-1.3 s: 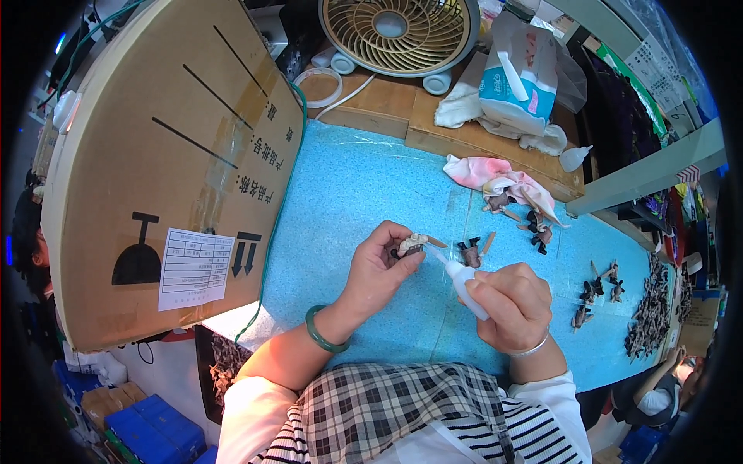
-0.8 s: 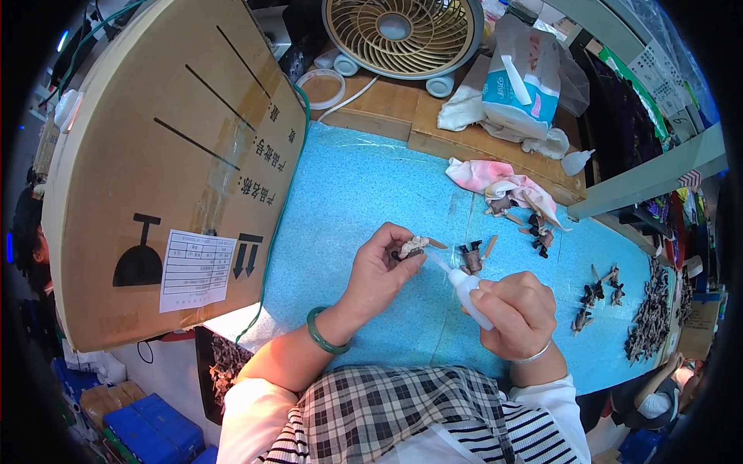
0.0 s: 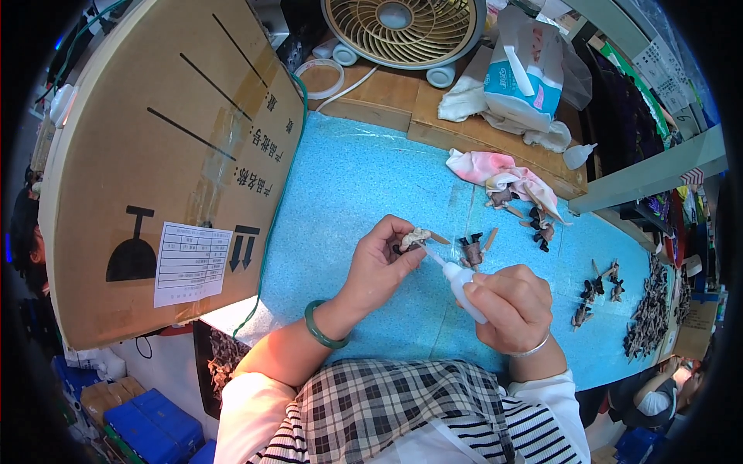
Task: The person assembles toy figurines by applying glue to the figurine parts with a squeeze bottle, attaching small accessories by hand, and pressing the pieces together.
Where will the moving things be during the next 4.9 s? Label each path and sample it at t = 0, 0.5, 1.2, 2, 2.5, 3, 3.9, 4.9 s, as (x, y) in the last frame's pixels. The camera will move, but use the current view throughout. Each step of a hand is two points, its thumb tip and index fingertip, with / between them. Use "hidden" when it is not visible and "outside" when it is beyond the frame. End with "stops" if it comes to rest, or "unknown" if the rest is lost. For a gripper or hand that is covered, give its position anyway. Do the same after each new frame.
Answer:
small toy figurine with cream-colored piece: (414, 239) (416, 242) (416, 242) (379, 197) (391, 196) (396, 188) (430, 179) (430, 186)
white glue squeeze bottle: (463, 288) (463, 290) (464, 289) (526, 230) (474, 199) stops
left hand: (424, 255)/(416, 236) (426, 257)/(419, 238) (426, 258)/(420, 238) (394, 205)/(386, 196) (401, 207)/(393, 199) (407, 197)/(399, 191) (439, 192)/(428, 181) (452, 183)/(444, 175)
right hand: (472, 293)/(472, 285) (472, 295)/(471, 287) (472, 296)/(470, 287) (523, 232)/(519, 201) (474, 206)/(478, 188) (480, 256)/(485, 237) (221, 298)/(220, 291) (207, 198)/(217, 191)

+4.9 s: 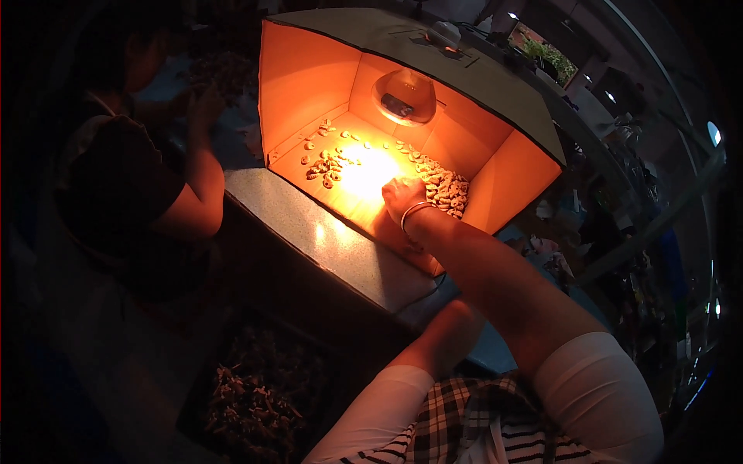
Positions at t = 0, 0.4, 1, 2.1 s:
small toy figurine with cream-colored piece: (519, 250) (520, 250) (517, 272) (519, 280)
left hand: (522, 254)/(519, 249) (523, 255)/(517, 249) (515, 278)/(514, 269) (510, 289)/(514, 279)
right hand: (383, 195)/(389, 195) (446, 356)/(443, 350) (543, 280)/(544, 278) (529, 289)/(532, 285)

